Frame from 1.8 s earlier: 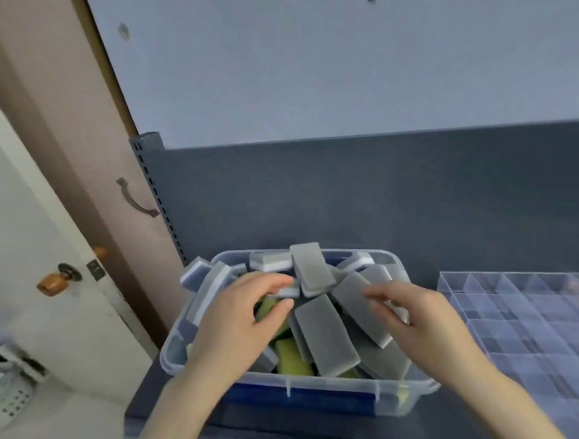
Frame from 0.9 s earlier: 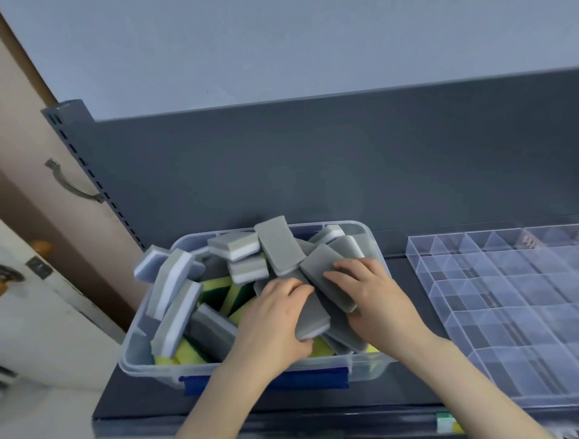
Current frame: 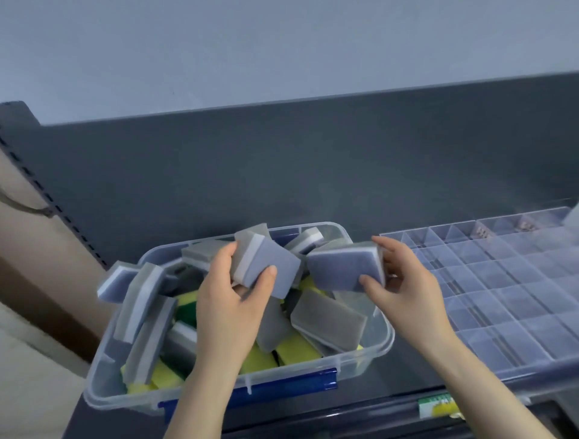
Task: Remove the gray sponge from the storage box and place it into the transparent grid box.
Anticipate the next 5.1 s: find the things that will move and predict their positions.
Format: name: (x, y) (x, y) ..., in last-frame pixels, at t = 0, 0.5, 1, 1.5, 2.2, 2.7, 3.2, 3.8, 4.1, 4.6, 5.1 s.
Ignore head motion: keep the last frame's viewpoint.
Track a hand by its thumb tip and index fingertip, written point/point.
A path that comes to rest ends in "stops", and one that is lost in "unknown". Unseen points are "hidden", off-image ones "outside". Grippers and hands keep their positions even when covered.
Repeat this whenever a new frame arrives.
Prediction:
gray sponge: (267, 262) (392, 225) (458, 203) (434, 211) (420, 227) (417, 235) (414, 236) (408, 237) stops
gray sponge: (346, 268) (447, 230) (489, 207) (455, 216) (447, 226) (433, 235) (431, 236) (434, 233) stops
gray sponge: (253, 232) (253, 232) (253, 232) (253, 232) (253, 232) (253, 232) (253, 232) (253, 232) (253, 232) (263, 251) (258, 236)
left hand: (270, 270)/(248, 246) (368, 234)/(359, 219) (428, 220)/(429, 199) (413, 220)/(410, 204) (412, 235)/(406, 218) (407, 246)/(405, 233) (407, 248)/(403, 234) (411, 235)/(397, 219) (353, 253)/(340, 237) (279, 274)/(277, 242) (261, 246)/(261, 219)
right hand: (364, 283)/(368, 243) (465, 239)/(480, 206) (498, 218)/(507, 193) (468, 224)/(463, 204) (464, 221)/(439, 213) (450, 227)/(428, 230) (451, 235)/(422, 224) (438, 217)/(418, 198) (389, 234)/(367, 217) (336, 245)/(317, 231) (347, 246)/(330, 224)

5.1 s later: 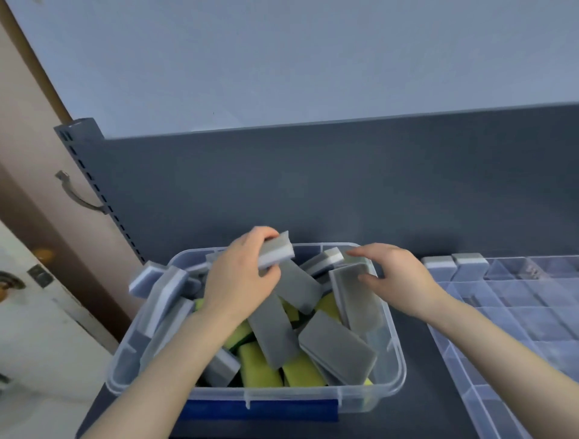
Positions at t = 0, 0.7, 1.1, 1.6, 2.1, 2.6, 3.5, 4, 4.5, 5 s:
gray sponge: (274, 251) (241, 246) (251, 255) (253, 260) (305, 260) (403, 258) (460, 279) (458, 283) (453, 287) (445, 293)
gray sponge: (356, 297) (321, 297) (336, 321) (339, 326) (399, 293) (505, 283) (513, 278) (507, 282) (496, 287) (479, 293)
left hand: (273, 263)/(275, 236) (242, 249)/(229, 230) (252, 257)/(240, 238) (253, 263)/(244, 245) (303, 263)/(294, 247) (400, 264)/(392, 245) (455, 287)/(460, 264) (458, 290)/(451, 268) (451, 289)/(445, 264) (438, 296)/(435, 276)
right hand: (363, 272)/(347, 247) (335, 307)/(315, 287) (316, 304)/(301, 268) (324, 310)/(318, 284) (409, 287)/(418, 257) (523, 281)/(539, 258) (521, 285)/(539, 266) (515, 290)/(521, 269) (509, 289)/(497, 272) (493, 295)/(479, 283)

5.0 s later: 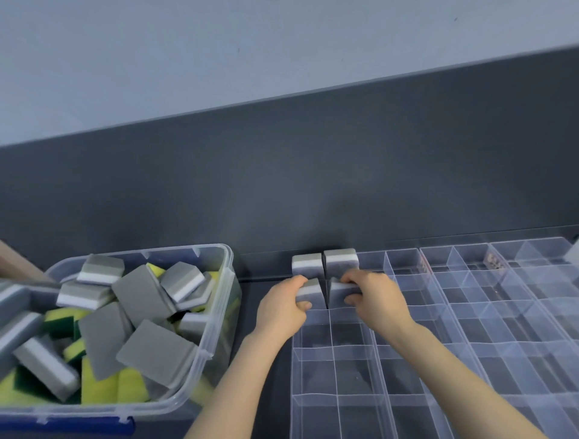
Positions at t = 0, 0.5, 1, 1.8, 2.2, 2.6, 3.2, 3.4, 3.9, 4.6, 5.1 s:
gray sponge: (156, 353) (156, 353) (143, 337) (121, 311) (11, 311) outside (19, 307) (22, 305) (10, 312) (24, 295) (124, 281)
gray sponge: (144, 295) (144, 295) (144, 295) (144, 295) (144, 295) (140, 302) (138, 334) (134, 342) (159, 322) (131, 300) (213, 278)
left hand: (303, 297)/(306, 275) (306, 299)/(299, 260) (198, 316)/(198, 291) (109, 326)/(109, 307) outside outside outside outside outside outside/(2, 274) (107, 252)/(123, 241)
right hand: (354, 295)/(343, 282) (346, 293)/(342, 265) (259, 313)/(250, 289) (181, 322)/(166, 304) (154, 301)/(139, 287) (129, 294)/(133, 269) (158, 350)/(131, 331) (129, 367)/(123, 340) (160, 333)/(165, 336) (141, 282)/(140, 257) (232, 263)/(242, 240)

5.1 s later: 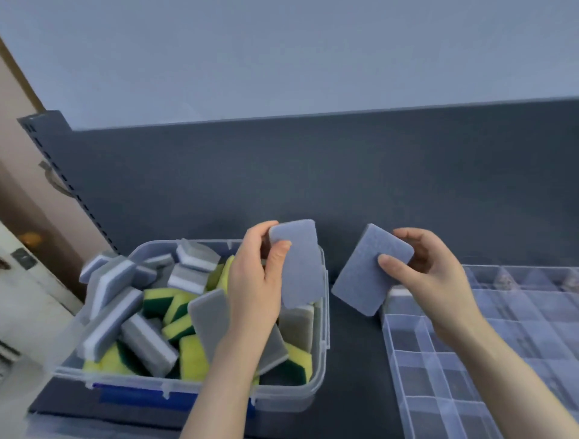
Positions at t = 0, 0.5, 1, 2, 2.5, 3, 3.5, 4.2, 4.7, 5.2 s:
gray sponge: (297, 262) (397, 267) (411, 305) (420, 330) (418, 333) (423, 331) stops
gray sponge: (372, 270) (488, 285) (491, 314) (470, 333) (456, 334) (459, 333) stops
gray sponge: (272, 350) (272, 350) (272, 350) (272, 350) (272, 350) (272, 350) (272, 343) (251, 302) (211, 294) (191, 277)
gray sponge: (277, 275) (277, 275) (277, 275) (277, 275) (277, 275) (277, 275) (277, 275) (277, 275) (275, 277) (268, 286)
left hand: (282, 234)/(277, 226) (386, 267)/(378, 250) (404, 309)/(394, 281) (415, 331)/(422, 311) (410, 337)/(415, 310) (369, 314)/(371, 281) (268, 338)/(272, 309) (248, 314)/(248, 288) (207, 307)/(199, 284) (182, 288)/(169, 275)
right hand: (381, 258)/(393, 237) (485, 285)/(496, 261) (491, 326)/(506, 306) (476, 341)/(467, 332) (468, 342)/(447, 323) (416, 313)/(403, 285) (332, 317)/(316, 296) (315, 303)/(301, 285) (298, 282)/(267, 269) (274, 286)/(246, 276)

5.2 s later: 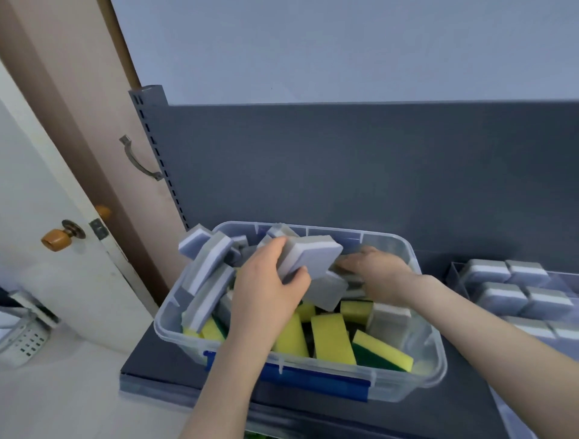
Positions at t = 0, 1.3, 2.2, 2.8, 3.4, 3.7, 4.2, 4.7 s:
gray sponge: (309, 256) (479, 276) (523, 353) (547, 375) (537, 380) (542, 380) (554, 379) (554, 379)
gray sponge: (351, 274) (571, 297) outside outside outside outside outside outside
left hand: (304, 266)/(295, 251) (493, 288)/(481, 258) (528, 362)/(526, 334) (556, 373)/(562, 348) (538, 379)/(541, 358) (546, 385)/(544, 357) (512, 330)/(502, 295) (329, 277)/(329, 254)
right hand: (364, 275)/(332, 262) outside outside outside outside/(569, 362) outside/(572, 366) (553, 335)/(544, 313) (433, 310)/(415, 290)

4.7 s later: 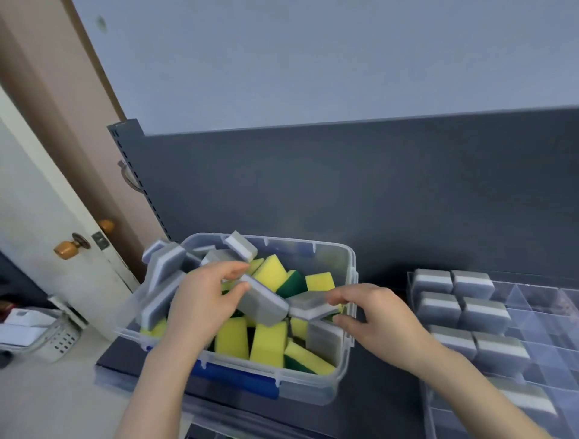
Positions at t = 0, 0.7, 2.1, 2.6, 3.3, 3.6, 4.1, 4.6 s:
gray sponge: (241, 245) (244, 246) (334, 257) (400, 278) (439, 360) (442, 387) (450, 410) (463, 438)
gray sponge: (312, 305) (305, 299) (395, 263) (508, 310) outside outside outside outside
left hand: (246, 283)/(249, 262) (233, 239)/(248, 222) (337, 257)/(326, 233) (411, 283)/(383, 244) (458, 364)/(431, 325) (458, 400)/(427, 350) (456, 429)/(465, 393) outside/(498, 437)
right hand: (334, 315)/(322, 296) (316, 302)/(295, 283) (406, 284)/(410, 251) (533, 338)/(544, 304) outside outside outside outside

